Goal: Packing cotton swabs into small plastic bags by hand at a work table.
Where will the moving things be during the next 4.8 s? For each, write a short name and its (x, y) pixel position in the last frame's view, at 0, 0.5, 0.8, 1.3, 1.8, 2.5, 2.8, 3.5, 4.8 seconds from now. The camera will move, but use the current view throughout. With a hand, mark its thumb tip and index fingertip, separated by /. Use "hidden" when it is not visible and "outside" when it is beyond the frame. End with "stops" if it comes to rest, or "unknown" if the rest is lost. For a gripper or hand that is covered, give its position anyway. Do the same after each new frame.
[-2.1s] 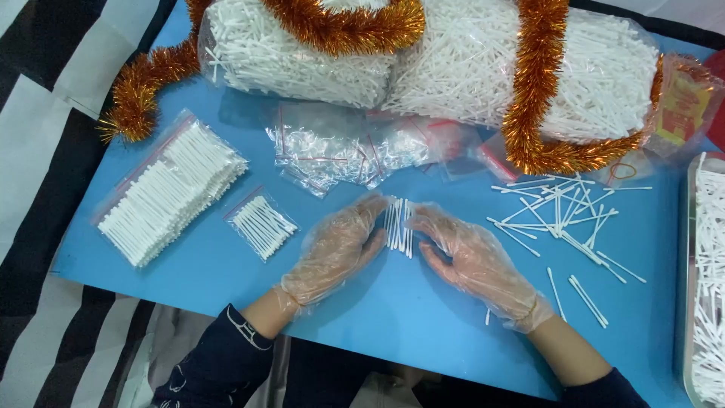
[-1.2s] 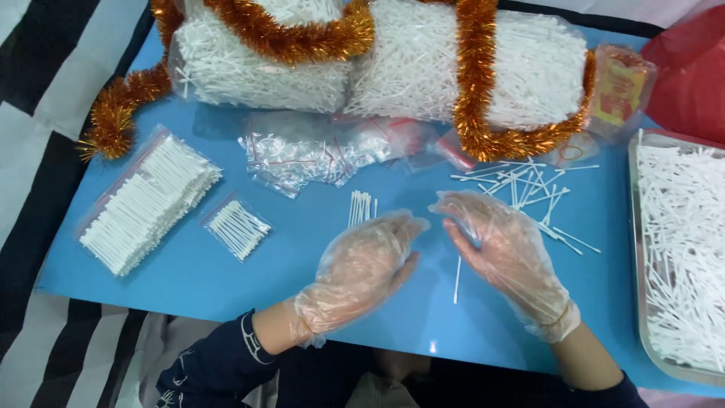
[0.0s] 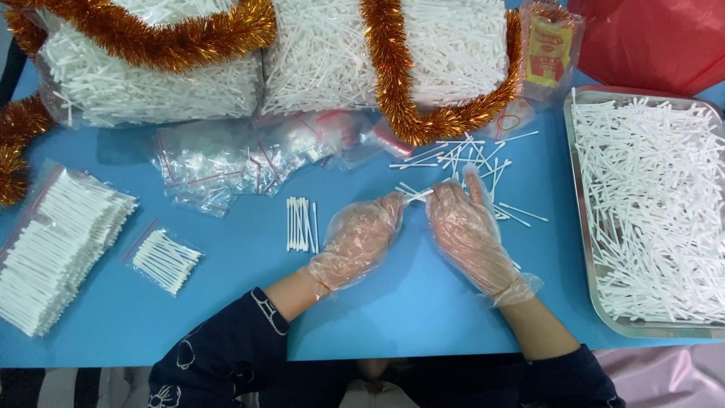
small bunch of cotton swabs: (416, 195) (416, 205) (433, 199) (412, 210) (405, 211) (407, 213) (421, 227) hidden (405, 221)
left hand: (385, 227)/(389, 225) (401, 205)/(411, 198) (407, 204)/(412, 201) (420, 208)/(429, 207) (417, 206)/(426, 210) (409, 197)/(418, 201) (430, 235)/(435, 223) (391, 240)/(413, 243) (418, 217)/(426, 228)
right hand: (443, 211)/(438, 200) (445, 221)/(443, 216) (439, 216)/(432, 234) (417, 238)/(410, 222) (411, 242)/(402, 247) (442, 202)/(448, 175) (425, 230)/(422, 196) (424, 244)/(410, 222) (442, 241)/(437, 235)

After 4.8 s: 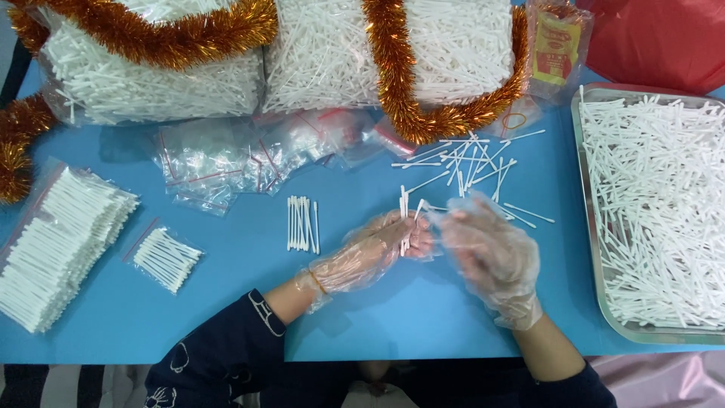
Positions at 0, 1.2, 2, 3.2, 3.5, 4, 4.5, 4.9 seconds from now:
small bunch of cotton swabs: (407, 220) (422, 241) (411, 255) (305, 206) hidden hidden hidden hidden
left hand: (419, 215)/(428, 227) (432, 247)/(441, 257) (429, 266)/(444, 275) (300, 266)/(274, 209) (300, 262)/(277, 210) (306, 261)/(297, 202) (424, 219)/(422, 164) (430, 176)/(434, 149)
right hand: (444, 240)/(439, 234) (416, 249)/(409, 207) (407, 253)/(399, 224) (298, 217)/(298, 195) (298, 219)/(292, 186) (316, 216)/(298, 182) (463, 198)/(450, 164) (459, 190)/(450, 158)

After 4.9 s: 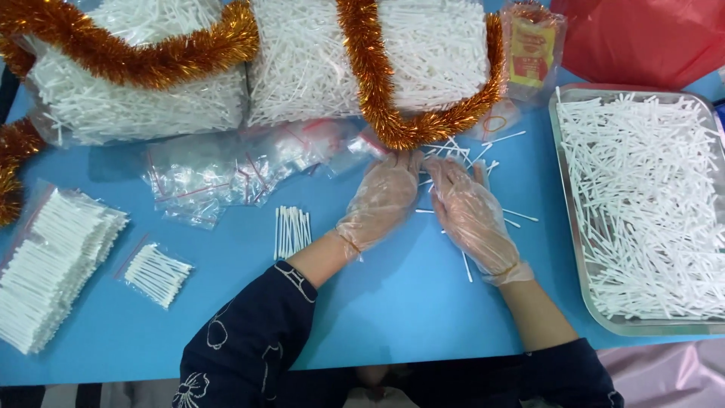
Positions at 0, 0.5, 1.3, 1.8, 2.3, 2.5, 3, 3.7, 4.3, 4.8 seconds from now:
small bunch of cotton swabs: hidden hidden (414, 192) (398, 222) (400, 214) (402, 216) (383, 215) (379, 207) (379, 212) (398, 225)
left hand: (411, 184)/(414, 158) (399, 198)/(404, 205) (392, 197)/(408, 201) (403, 229)/(413, 241) (396, 228)/(405, 241) (396, 228)/(403, 247) (391, 216)/(416, 212) (398, 210)/(420, 205) (390, 194)/(409, 207) (414, 237)/(421, 239)
right hand: (439, 197)/(428, 166) (446, 202)/(436, 183) (437, 192)/(437, 186) (455, 189)/(457, 193) (420, 216)/(418, 208) (415, 221)/(414, 216) (426, 235)/(426, 226) (393, 257)/(378, 242) (399, 250)/(385, 244) (401, 249)/(405, 197)

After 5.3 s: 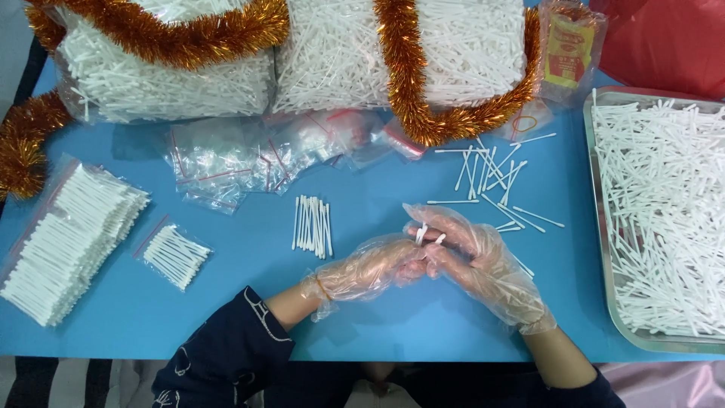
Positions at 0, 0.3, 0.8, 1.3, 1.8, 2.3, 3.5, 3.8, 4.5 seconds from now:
left hand: (428, 245)/(418, 261) (425, 255)/(426, 259) (421, 239)/(428, 258) (429, 252)/(426, 257) (420, 268)/(423, 256) (388, 264)/(402, 234) (263, 216)/(261, 192) (241, 161)/(236, 156) (267, 188)/(257, 173)
right hand: (419, 251)/(409, 213) (425, 251)/(428, 220) (425, 247)/(417, 226) (425, 258)/(415, 236) (421, 260)/(413, 251) (382, 279)/(366, 267) (302, 229)/(297, 215) (260, 182)/(276, 157) (288, 160)/(301, 163)

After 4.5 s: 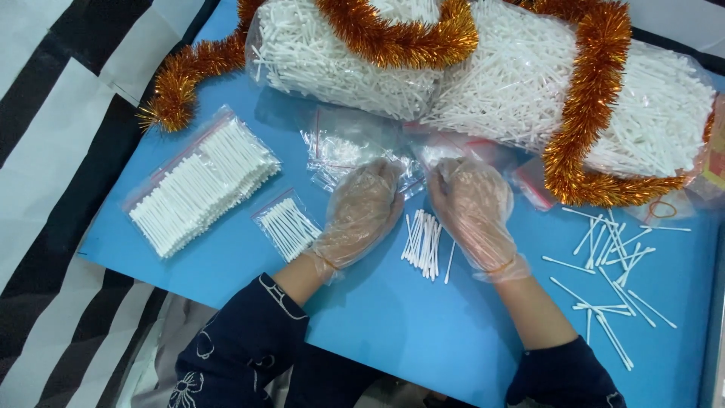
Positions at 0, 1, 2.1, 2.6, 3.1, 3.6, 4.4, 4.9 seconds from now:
small clear zip bag: (421, 176) (438, 233) (440, 178) (423, 161) (457, 165) (429, 176) (432, 215) (433, 225)
left hand: (407, 199)/(398, 180) (466, 259)/(457, 194) (433, 210)/(426, 156) (390, 154)/(376, 113) (379, 197)/(373, 192) (391, 198)/(392, 192) (426, 218)/(430, 209) (440, 227)/(445, 219)
right hand: (435, 177)/(442, 183) (467, 232)/(463, 240) (464, 185)/(462, 197) (448, 147)/(446, 157) (479, 167)/(478, 174) (451, 181)/(459, 157) (437, 240)/(441, 223) (442, 246)/(440, 235)

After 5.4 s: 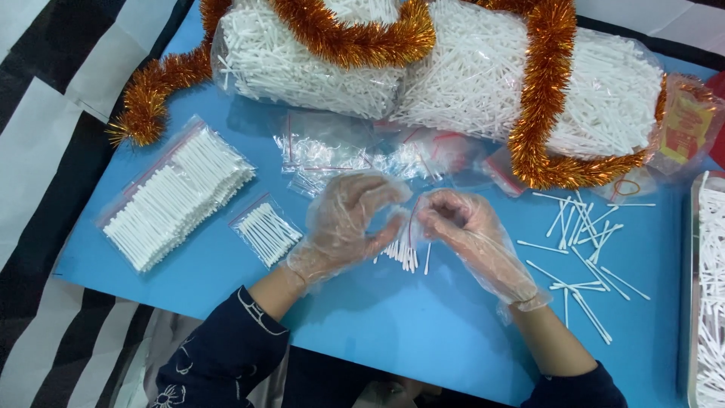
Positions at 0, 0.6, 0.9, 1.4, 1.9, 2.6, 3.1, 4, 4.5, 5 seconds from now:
bundle of white cotton swabs: (402, 246) (402, 246) (402, 246) (402, 246) (402, 246) (432, 276) (441, 274) (457, 270) hidden hidden
small clear zip bag: (412, 221) (407, 208) (408, 214) (408, 247) (358, 236) (394, 244) (374, 234) stops
left hand: (405, 218)/(402, 196) (397, 221)/(388, 223) (402, 228)/(394, 232) (418, 279)/(433, 208) (367, 262)/(361, 206) (406, 275)/(401, 210) (428, 282)/(442, 262) (427, 274)/(455, 275) (403, 259)/(431, 265) (447, 273)/(453, 273)
right hand: (414, 216)/(413, 222) (419, 224)/(425, 230) (409, 229)/(422, 218) (414, 244)/(405, 248) (455, 242)/(393, 222) (446, 276)/(439, 272) (455, 286)/(444, 277) (465, 294)/(456, 257) (440, 289)/(431, 260) (439, 300)/(431, 264)

